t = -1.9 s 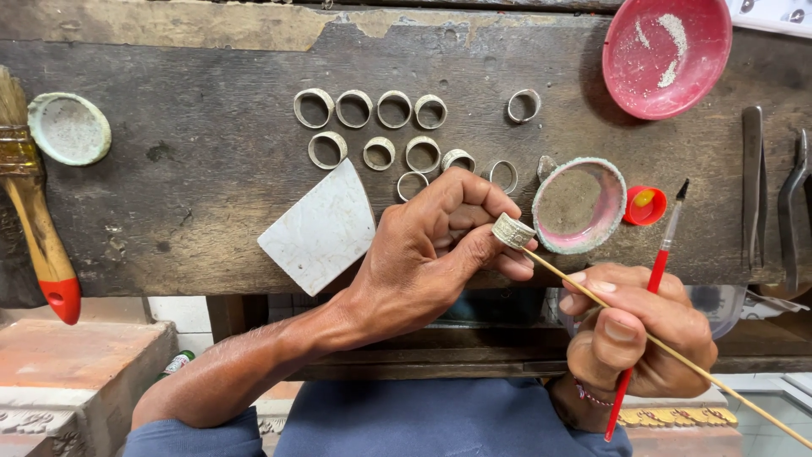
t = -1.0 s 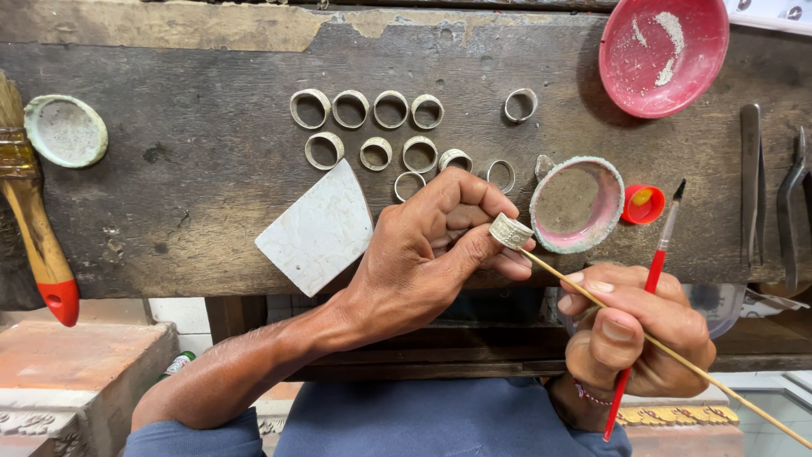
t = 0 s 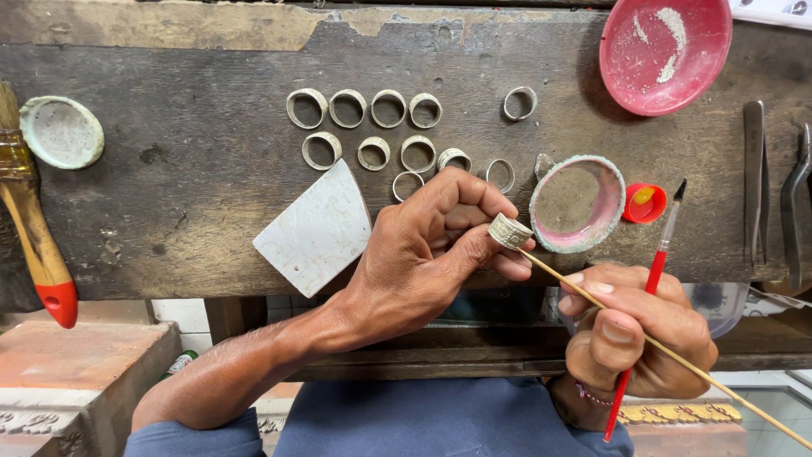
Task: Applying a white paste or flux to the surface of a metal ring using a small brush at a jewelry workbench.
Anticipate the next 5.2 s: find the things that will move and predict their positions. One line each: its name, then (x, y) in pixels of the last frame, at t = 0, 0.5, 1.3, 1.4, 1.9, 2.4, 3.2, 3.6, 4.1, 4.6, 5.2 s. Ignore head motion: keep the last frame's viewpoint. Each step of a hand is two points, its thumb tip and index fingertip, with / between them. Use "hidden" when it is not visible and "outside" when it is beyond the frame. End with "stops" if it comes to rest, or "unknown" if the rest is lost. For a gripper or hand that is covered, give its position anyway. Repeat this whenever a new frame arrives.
thin wooden skewer: (666, 350) (664, 351) (664, 351) (665, 352) (665, 352) (752, 322) (749, 316) (775, 323) (678, 351) (674, 353) (672, 349)
small red paintbrush: (646, 308) (645, 309) (647, 310) (646, 311) (650, 311) (737, 301) (728, 288) (757, 307) (679, 324) (656, 315) (651, 310)
right hand: (618, 311)/(610, 298) (620, 311)/(611, 297) (621, 318)/(614, 300) (619, 316)/(611, 300) (623, 321)/(616, 300) (729, 273)/(718, 266) (717, 256)/(708, 249) (764, 288)/(735, 277) (665, 325)/(643, 301) (632, 318)/(614, 287) (623, 313)/(608, 289)

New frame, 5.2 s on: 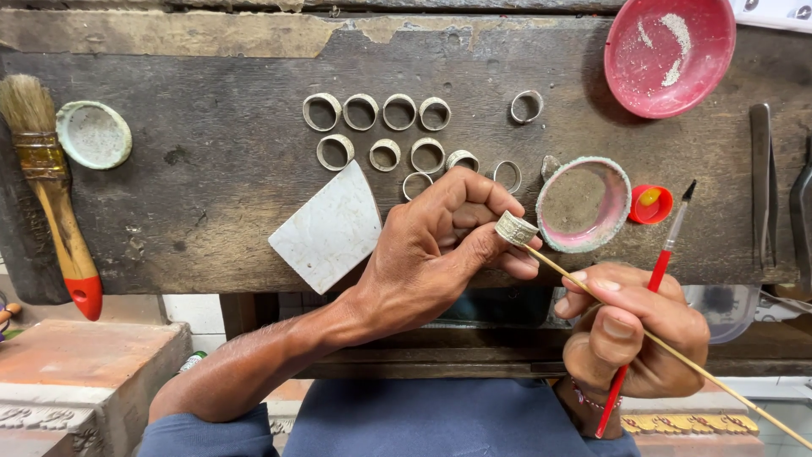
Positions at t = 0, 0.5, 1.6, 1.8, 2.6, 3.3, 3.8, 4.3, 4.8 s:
thin wooden skewer: (667, 347) (667, 348) (660, 347) (661, 348) (659, 348) (568, 353) (798, 241) (778, 165) (768, 161)
small red paintbrush: (647, 308) (649, 308) (646, 308) (647, 310) (654, 312) (589, 334) outside (790, 153) (792, 146)
right hand: (619, 311)/(606, 288) (622, 317)/(612, 293) (615, 315)/(610, 289) (615, 317)/(610, 292) (625, 324)/(615, 298) (541, 341)/(541, 326) (767, 224)/(774, 189) (750, 134)/(739, 125) (749, 133)/(738, 127)

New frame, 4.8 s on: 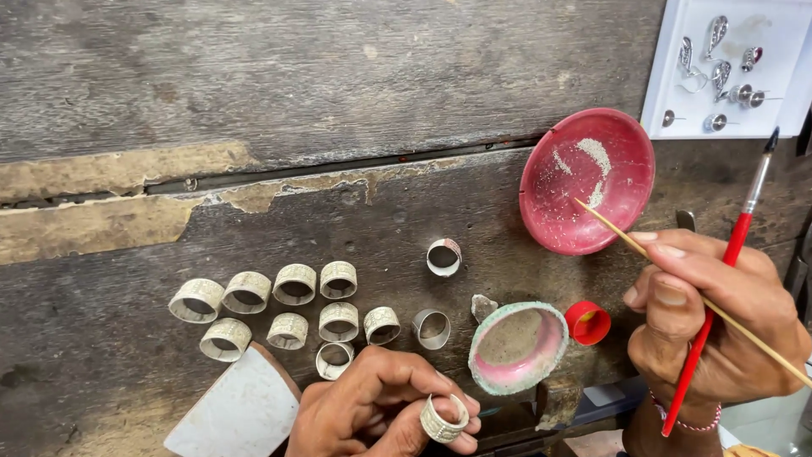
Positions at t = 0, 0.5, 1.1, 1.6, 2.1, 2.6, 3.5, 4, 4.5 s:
thin wooden skewer: (698, 296) (692, 316) (714, 338) (703, 317) (694, 322) (686, 333) (681, 333) (678, 337) (672, 345)
small red paintbrush: (719, 283) (710, 300) (734, 317) (727, 300) (718, 301) (698, 304) (685, 301) (685, 304) (676, 307)
pink dish with granules: (586, 180) (586, 181) (580, 222) stops
right hand: (677, 265)/(665, 248) (674, 295)/(651, 270) (733, 332)/(667, 316) (692, 304)/(667, 277) (671, 303)/(655, 282) (641, 313)/(635, 272) (642, 306)/(635, 290) (641, 283)/(636, 280) (626, 289)/(624, 283)

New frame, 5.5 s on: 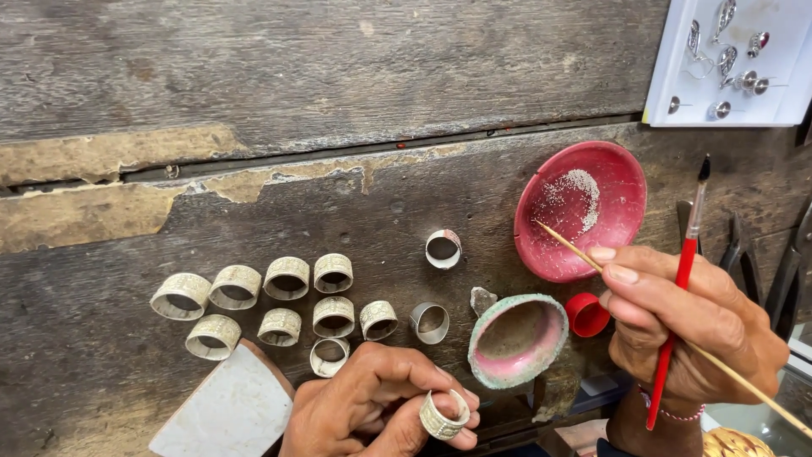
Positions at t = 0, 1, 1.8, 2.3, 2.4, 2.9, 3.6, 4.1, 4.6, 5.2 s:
wide patterned silver ring: (444, 414) (447, 411) (441, 399) (444, 397) (443, 400) stops
thin wooden skewer: (675, 334) (729, 308) outside outside outside outside outside outside outside outside
small red paintbrush: (678, 293) (728, 296) outside outside outside outside outside (608, 453) (606, 455) outside
left hand: (459, 398)/(446, 392) (455, 406)/(447, 387) (435, 401)/(439, 380) (440, 405)/(441, 376) (444, 412)/(441, 380) (439, 417)/(439, 383) (439, 423)/(442, 387) (439, 419)/(442, 384) stops
right hand: (619, 276)/(637, 252) (710, 304)/(673, 270) outside/(647, 437) outside/(578, 431) outside/(576, 430) outside/(567, 425) outside/(572, 425) outside/(565, 418) outside/(562, 419) outside/(567, 433)

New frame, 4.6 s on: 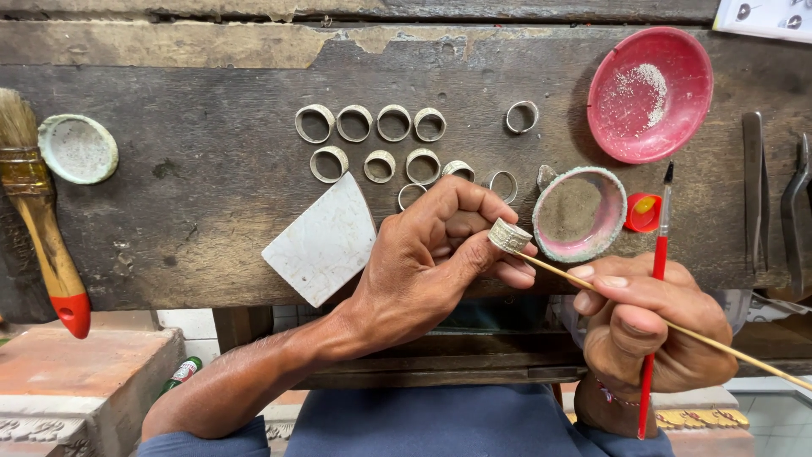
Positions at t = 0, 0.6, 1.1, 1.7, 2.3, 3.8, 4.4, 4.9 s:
thin wooden skewer: (670, 324) (671, 329) (671, 348) (671, 354) (665, 353) (661, 354) (678, 364) (751, 270)
small red paintbrush: (656, 300) (662, 304) (662, 311) (662, 312) (660, 313) (663, 315) (685, 330) (787, 310)
right hand: (641, 319)/(613, 287) (646, 330)/(619, 290) (636, 329)/(616, 302) (627, 318)/(607, 300) (622, 319)/(608, 304) (625, 325)/(616, 310) (670, 367)/(644, 327) outside/(810, 196)

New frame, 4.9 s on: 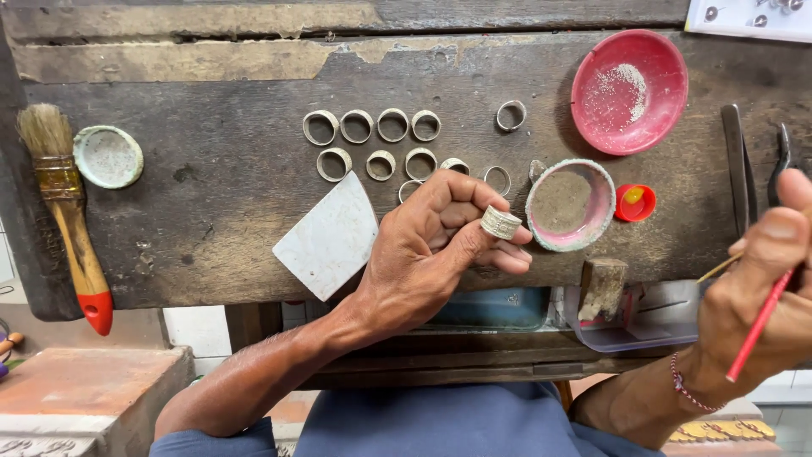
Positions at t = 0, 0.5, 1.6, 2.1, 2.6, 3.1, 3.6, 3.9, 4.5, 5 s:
thin wooden skewer: (741, 254) (756, 191) (673, 156) stops
small red paintbrush: (778, 289) (754, 251) (692, 271) (681, 272) (683, 271) (667, 325) (665, 332) (660, 333) stops
right hand: (801, 219)/(791, 180) (745, 196)/(749, 183) (649, 239)/(650, 233) (631, 233)/(636, 227) (647, 242)/(647, 239) (640, 298)/(647, 296) (623, 300)/(631, 297) stops

